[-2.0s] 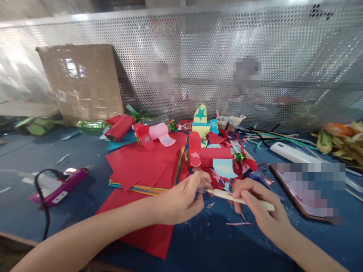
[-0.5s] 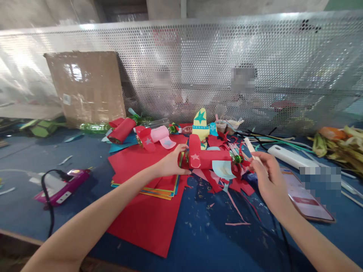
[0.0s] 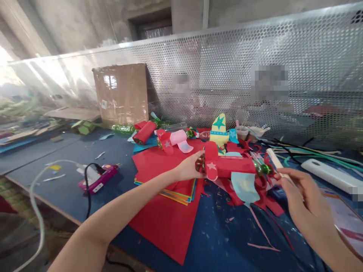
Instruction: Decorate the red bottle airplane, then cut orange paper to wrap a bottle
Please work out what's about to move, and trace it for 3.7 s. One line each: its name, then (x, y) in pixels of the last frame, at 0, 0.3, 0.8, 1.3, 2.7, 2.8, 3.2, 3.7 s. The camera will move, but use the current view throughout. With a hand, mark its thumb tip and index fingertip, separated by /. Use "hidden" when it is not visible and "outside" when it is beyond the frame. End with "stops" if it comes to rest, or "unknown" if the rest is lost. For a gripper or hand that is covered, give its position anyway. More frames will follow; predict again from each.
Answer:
red bottle airplane with light blue tail: (228, 165) (198, 138) (172, 136) (152, 135) (149, 137) stops
cream marker pen: (279, 166) (279, 166) (277, 169) (281, 169) (276, 171) (277, 173) (278, 168) (260, 162)
left hand: (209, 179)/(211, 155) (190, 151)/(183, 137) unknown
right hand: (280, 178)/(278, 174) (281, 179)/(278, 174) (279, 180)/(275, 176) (276, 176)/(274, 172) (271, 178)/(269, 171) (271, 178)/(267, 170) (281, 175)/(272, 168) (266, 169)/(260, 165)

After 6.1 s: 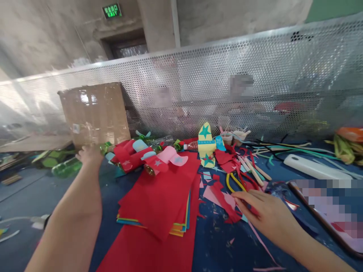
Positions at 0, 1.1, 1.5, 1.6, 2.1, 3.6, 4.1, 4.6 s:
green plastic bottle: (79, 161) (220, 164) stops
left hand: (107, 145)/(100, 142) (182, 197)/(175, 185) (182, 199)/(176, 186) (183, 194)/(176, 185) (167, 249)/(182, 202) (174, 230)/(181, 204) (170, 210)/(176, 196) (160, 209)/(177, 193)
right hand: (239, 198)/(234, 199) (235, 176)/(232, 159) (231, 188)/(225, 174) (223, 201)/(217, 189) (193, 210)/(190, 213) (188, 222)/(187, 225) (182, 197)/(181, 198) (181, 236)/(175, 211)

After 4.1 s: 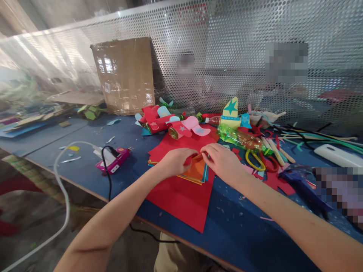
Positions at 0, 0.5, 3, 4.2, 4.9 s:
orange paper sheet: (194, 171) (190, 173) (224, 197) (223, 171) (225, 171)
left hand: (190, 164)/(196, 155) (182, 162)/(196, 153) (205, 134)/(215, 144) (221, 220)/(234, 198) (217, 206)/(221, 183)
right hand: (205, 154)/(203, 155) (198, 183)/(194, 166) (279, 245)/(271, 244) (259, 187)/(258, 188) (259, 194)/(262, 188)

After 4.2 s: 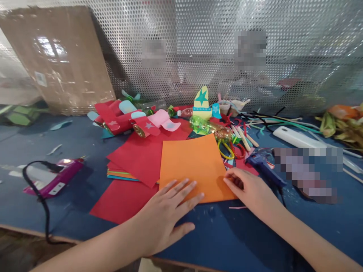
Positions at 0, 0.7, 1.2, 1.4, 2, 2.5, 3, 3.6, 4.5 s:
left hand: (191, 224)/(204, 197) (187, 210)/(191, 184) (182, 198)/(188, 192) (184, 208)/(199, 205) (191, 218)/(202, 212) (192, 221)/(204, 214) (187, 209)/(195, 197) (183, 208)/(194, 202) (183, 255)/(191, 218)
right hand: (228, 179)/(227, 180) (228, 186)/(231, 179) (228, 185)/(230, 182) (228, 185)/(230, 183) (224, 193)/(220, 189) (223, 198)/(216, 186) (220, 193)/(219, 184) (230, 189)/(224, 183) (232, 187)/(229, 185)

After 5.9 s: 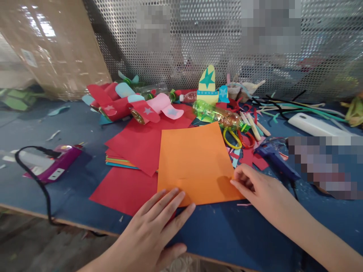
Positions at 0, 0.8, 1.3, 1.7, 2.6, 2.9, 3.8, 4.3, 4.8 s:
orange paper sheet: (196, 164) (196, 165) (196, 164) (196, 164) (195, 164) (193, 168) (192, 170) stops
left hand: (184, 242)/(194, 208) (183, 245)/(193, 206) (182, 238)/(194, 206) (181, 237)/(195, 207) (180, 231)/(197, 205) (176, 224)/(192, 198) (177, 212)/(185, 189) (199, 222)/(197, 185) (196, 216)/(201, 193)
right hand: (236, 180)/(239, 183) (234, 178)/(236, 184) (234, 177)/(237, 183) (234, 179)/(238, 184) (232, 183)/(238, 185) stops

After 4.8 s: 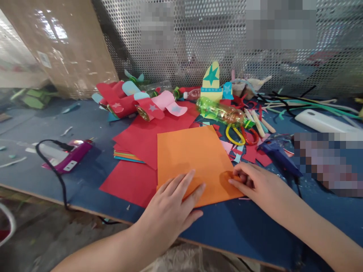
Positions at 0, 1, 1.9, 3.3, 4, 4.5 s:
green plastic bottle: (221, 112) (221, 112) (221, 112) (221, 112) (211, 104) (204, 99)
orange paper sheet: (193, 165) (192, 165) (193, 168) (202, 163) (222, 130) (206, 135)
left hand: (198, 208)/(203, 186) (194, 253)/(205, 205) (186, 255)/(199, 209) (166, 156)/(171, 152) (208, 99)/(206, 95) (209, 107)/(209, 98)
right hand: (233, 179)/(237, 180) (234, 180)/(233, 179) (228, 213)/(218, 207) (232, 159)/(232, 146) (250, 145)/(247, 134) (235, 150)/(229, 139)

